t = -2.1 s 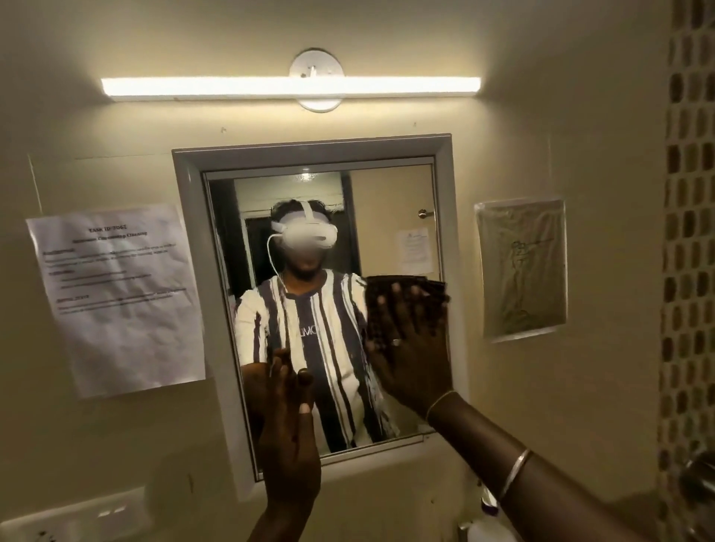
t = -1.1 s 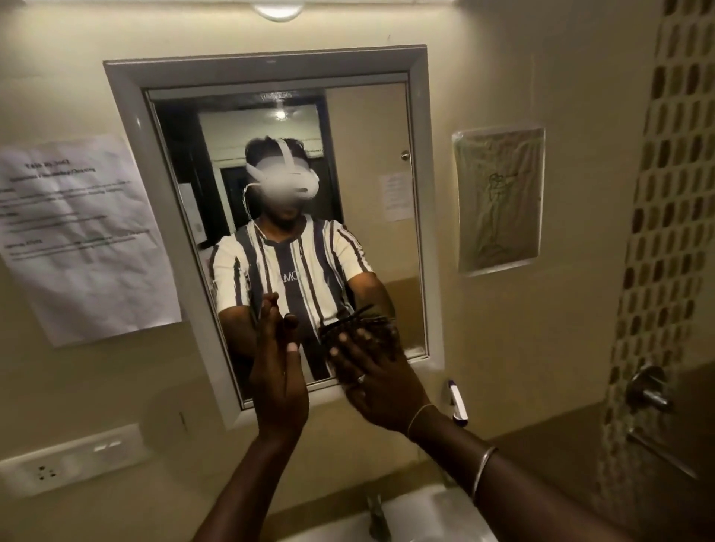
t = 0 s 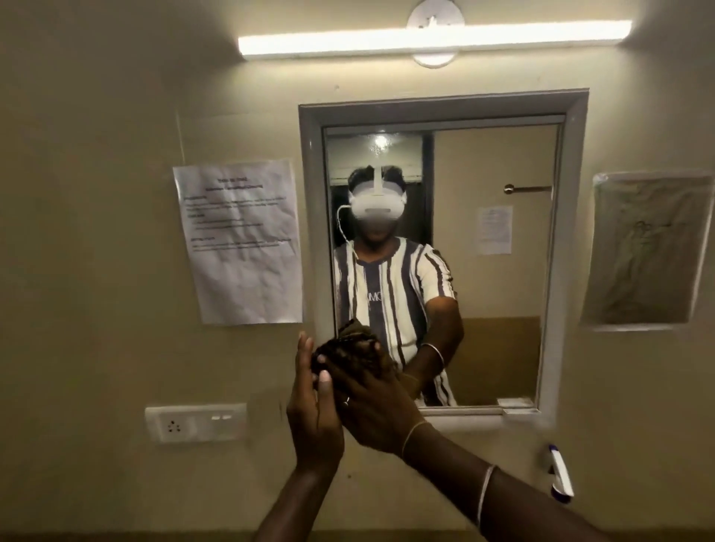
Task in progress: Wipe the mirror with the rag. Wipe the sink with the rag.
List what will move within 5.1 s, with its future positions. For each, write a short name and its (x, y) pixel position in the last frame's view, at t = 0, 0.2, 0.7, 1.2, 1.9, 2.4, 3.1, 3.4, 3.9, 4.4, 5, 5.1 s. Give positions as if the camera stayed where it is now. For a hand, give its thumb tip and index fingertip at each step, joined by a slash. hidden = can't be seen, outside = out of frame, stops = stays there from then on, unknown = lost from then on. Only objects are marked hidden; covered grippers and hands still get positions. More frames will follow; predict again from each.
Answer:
dark brown checked rag: (349, 352) (336, 290) (329, 151) (421, 111) (540, 190) (532, 361) (496, 428) (438, 432) (347, 443) (383, 526) (448, 519) (441, 541)
left hand: (323, 372)/(305, 337) (319, 341)/(298, 306) (323, 223)/(300, 194) (397, 183)/(380, 151) (504, 275)/(491, 239) (496, 391)/(486, 357) (436, 449)/(437, 419) (399, 459)/(407, 434) (311, 467)/(325, 447) (362, 534)/(382, 529) (407, 524)/(411, 517) outside/(402, 537)
right hand: (334, 403)/(318, 369) (321, 339)/(309, 298) (307, 198)/(296, 152) (387, 162)/(390, 112) (499, 225)/(513, 181) (502, 387)/(512, 350) (466, 429)/(501, 411) (410, 446)/(435, 418) (321, 472)/(333, 432) outside/(373, 508) outside/(433, 518) outside/(428, 533)

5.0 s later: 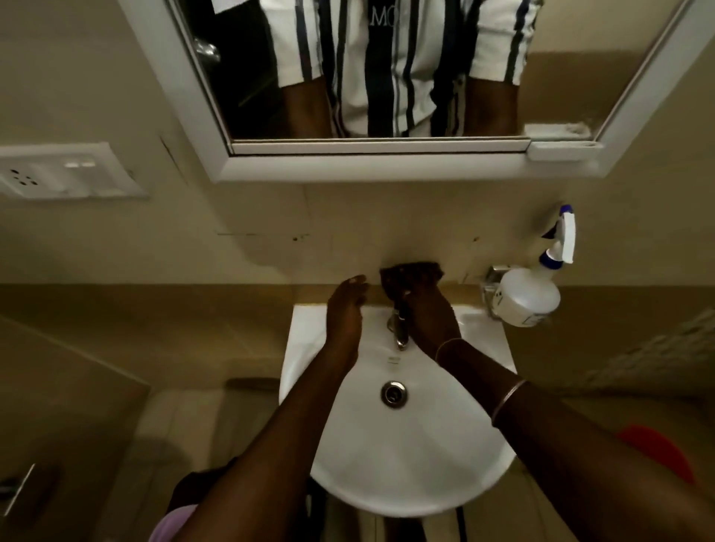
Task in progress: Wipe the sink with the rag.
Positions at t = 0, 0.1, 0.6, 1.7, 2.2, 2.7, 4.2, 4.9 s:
dark brown checked rag: (410, 279) (399, 297) (401, 329) (359, 364) (367, 324) (299, 327) (318, 458) (437, 479)
left hand: (359, 286)/(367, 279) (346, 302)/(355, 296) (358, 321)/(370, 318) (357, 352)/(367, 355) (310, 319)/(313, 315) (272, 347)/(278, 337) (287, 447)/(291, 430) (415, 472)/(425, 456)
right hand: (404, 309)/(393, 278) (405, 325)/(386, 291) (400, 393)/(390, 320) (364, 385)/(358, 353) (347, 344)/(355, 313) (273, 354)/(274, 329) (324, 502)/(306, 464) (432, 508)/(425, 481)

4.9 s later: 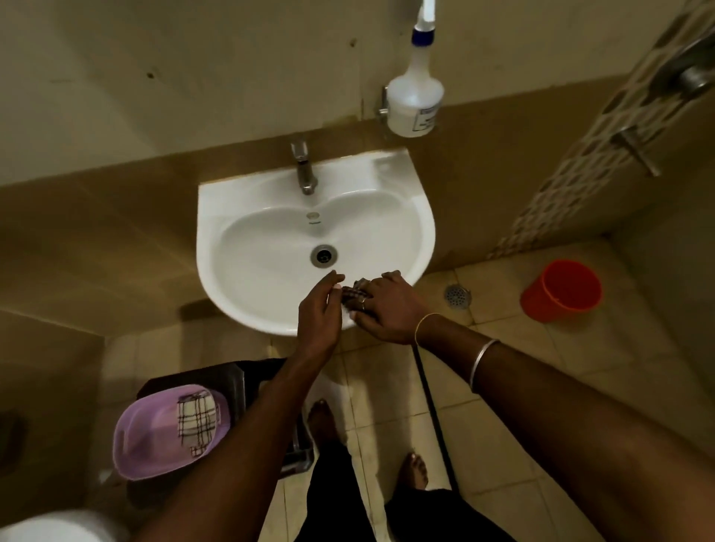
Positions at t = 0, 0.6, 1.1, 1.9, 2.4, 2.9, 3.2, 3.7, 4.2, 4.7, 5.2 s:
dark brown checked rag: (357, 295) (411, 227) (400, 184) (338, 172) (327, 191) (259, 216) (295, 224) (368, 213) (374, 262) (292, 294) (243, 259)
left hand: (333, 289)/(342, 277) (401, 243)/(412, 233) (390, 202)/(397, 195) (303, 219)/(307, 205) (266, 215)/(271, 201) (226, 224)/(234, 209) (257, 230)/(261, 216) (327, 236)/(332, 224) (282, 262)/(288, 252) (250, 256)/(258, 250) (213, 223)/(220, 214)
right hand: (354, 315)/(349, 302) (409, 255)/(400, 239) (393, 214)/(389, 192) (326, 196)/(323, 169) (305, 214)/(307, 190) (272, 242)/(246, 231) (325, 251)/(303, 237) (369, 246)/(357, 222) (341, 284)/(363, 269) (260, 304)/(289, 293) (210, 281)/(242, 247)

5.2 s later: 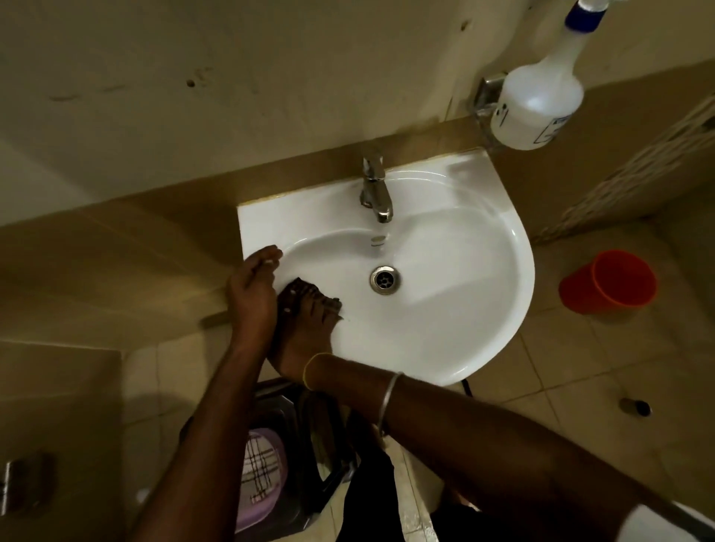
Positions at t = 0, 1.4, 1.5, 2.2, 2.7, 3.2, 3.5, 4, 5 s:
dark brown checked rag: (304, 301) (355, 344) (377, 352) (459, 266) (412, 249) (414, 248) (410, 252) (397, 232) (294, 253)
left hand: (271, 265)/(276, 252) (327, 301)/(336, 282) (339, 308)/(349, 289) (399, 296)/(403, 281) (364, 314)/(370, 292) (354, 317)/(361, 295) (348, 320)/(355, 298) (349, 320)/(357, 297) (295, 311)/(292, 302)
right hand: (270, 332)/(300, 286) (344, 360)/(357, 361) (369, 367)/(389, 372) (441, 281)/(443, 251) (399, 264)/(407, 247) (408, 272)/(414, 248) (399, 250)/(412, 248) (392, 233)/(400, 224) (294, 256)/(286, 246)

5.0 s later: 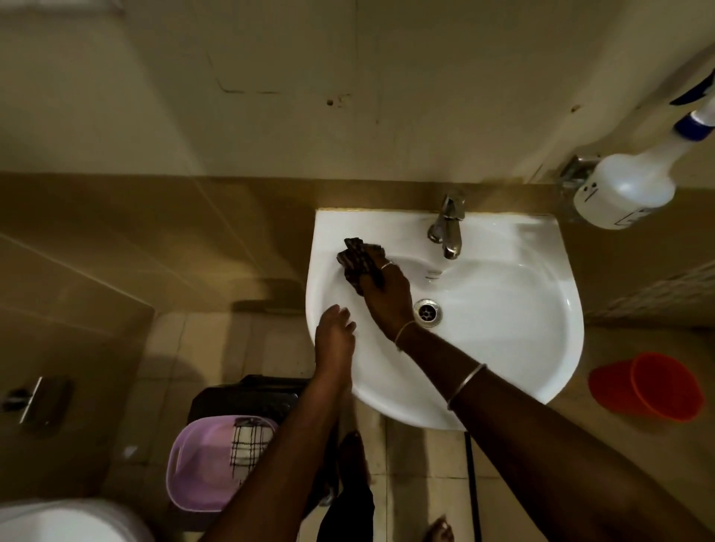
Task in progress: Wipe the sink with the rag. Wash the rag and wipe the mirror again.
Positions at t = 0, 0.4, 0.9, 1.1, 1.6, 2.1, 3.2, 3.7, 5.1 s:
dark brown checked rag: (361, 264) (355, 310) (414, 348) (438, 359) (443, 392) (271, 462) (205, 452) (210, 456) (210, 447)
cream plaid rag: (250, 446) (250, 446) (250, 446) (250, 446) (250, 446) (250, 446) (250, 446) hidden (231, 452)
left hand: (345, 316)/(343, 308) (362, 302)/(369, 302) (407, 345)/(405, 336) (418, 365)/(413, 353) (422, 389)/(407, 375) (251, 475)/(247, 456) (190, 463)/(199, 447) (208, 474)/(218, 458) (226, 470)/(231, 450)
right hand: (361, 266)/(355, 256) (370, 317)/(353, 295) (432, 346)/(426, 337) (450, 367)/(463, 337) (464, 379)/(466, 365) (289, 469)/(306, 429) (207, 466)/(218, 447) (232, 431)/(253, 417) (233, 461)/(240, 441)

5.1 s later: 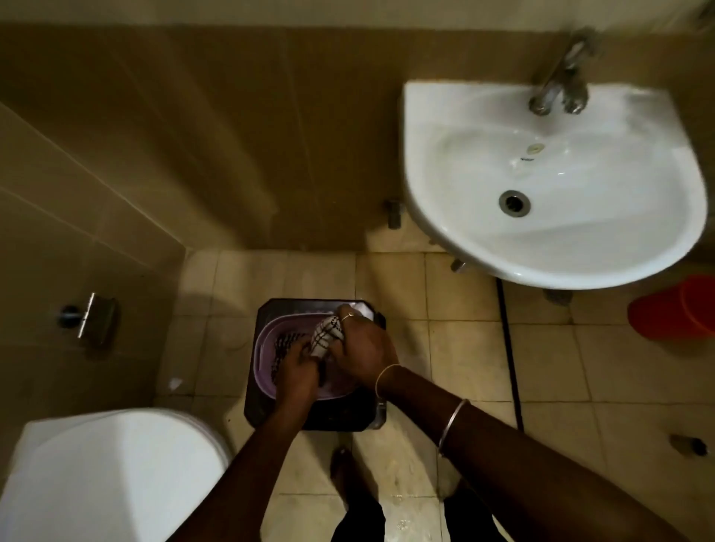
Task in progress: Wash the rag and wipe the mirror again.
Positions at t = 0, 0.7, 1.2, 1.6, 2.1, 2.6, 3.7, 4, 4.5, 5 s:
cream plaid rag: (332, 331) (454, 247) outside outside hidden hidden outside outside outside outside
left hand: (321, 355)/(321, 338) (443, 223)/(440, 228) outside/(682, 82) unknown
right hand: (336, 338)/(338, 321) (485, 223)/(481, 209) outside outside unknown

